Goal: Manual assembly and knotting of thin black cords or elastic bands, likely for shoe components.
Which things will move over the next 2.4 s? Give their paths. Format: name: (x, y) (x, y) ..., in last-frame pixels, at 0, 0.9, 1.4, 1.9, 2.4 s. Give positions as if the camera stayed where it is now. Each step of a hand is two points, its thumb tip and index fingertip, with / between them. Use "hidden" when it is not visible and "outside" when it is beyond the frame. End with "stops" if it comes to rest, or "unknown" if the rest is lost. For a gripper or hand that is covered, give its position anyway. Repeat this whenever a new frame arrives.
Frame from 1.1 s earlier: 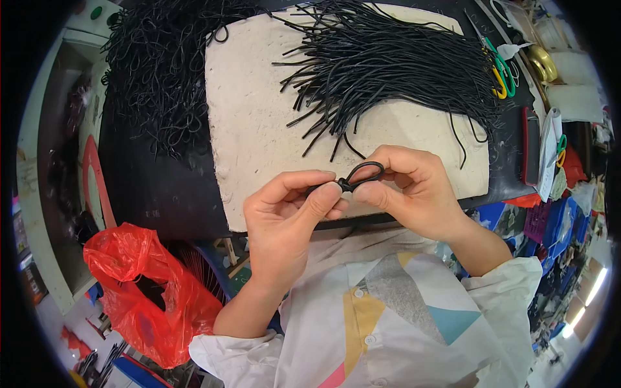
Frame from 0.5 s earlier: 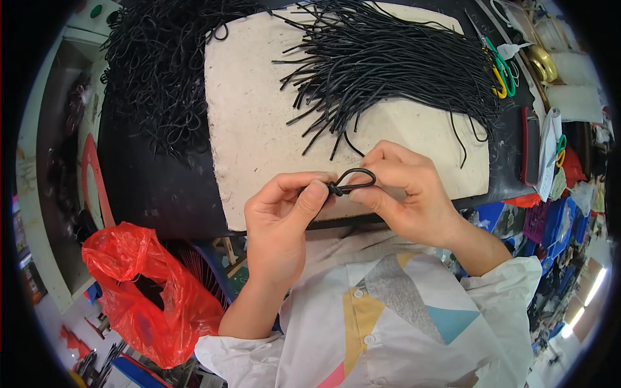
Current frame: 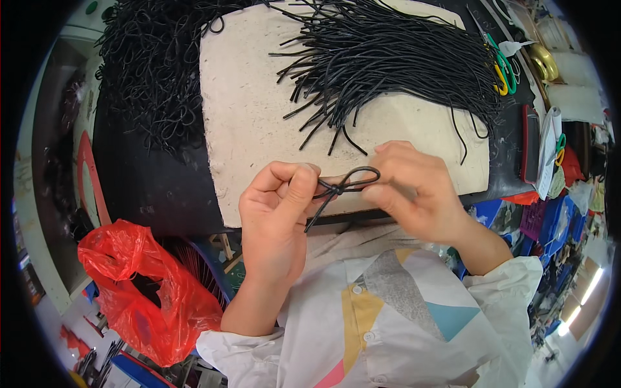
black cord tied in a bow: (338, 188) (350, 185) (355, 191) (355, 192) (354, 196)
left hand: (302, 170)/(312, 175) (319, 199)/(322, 176) (339, 210)/(343, 190) (338, 219)/(346, 199) (325, 191)/(342, 193)
right hand: (366, 201)/(368, 186) (370, 172)/(358, 179) (359, 199)/(352, 188) (357, 203)/(349, 192) (367, 173)/(360, 178)

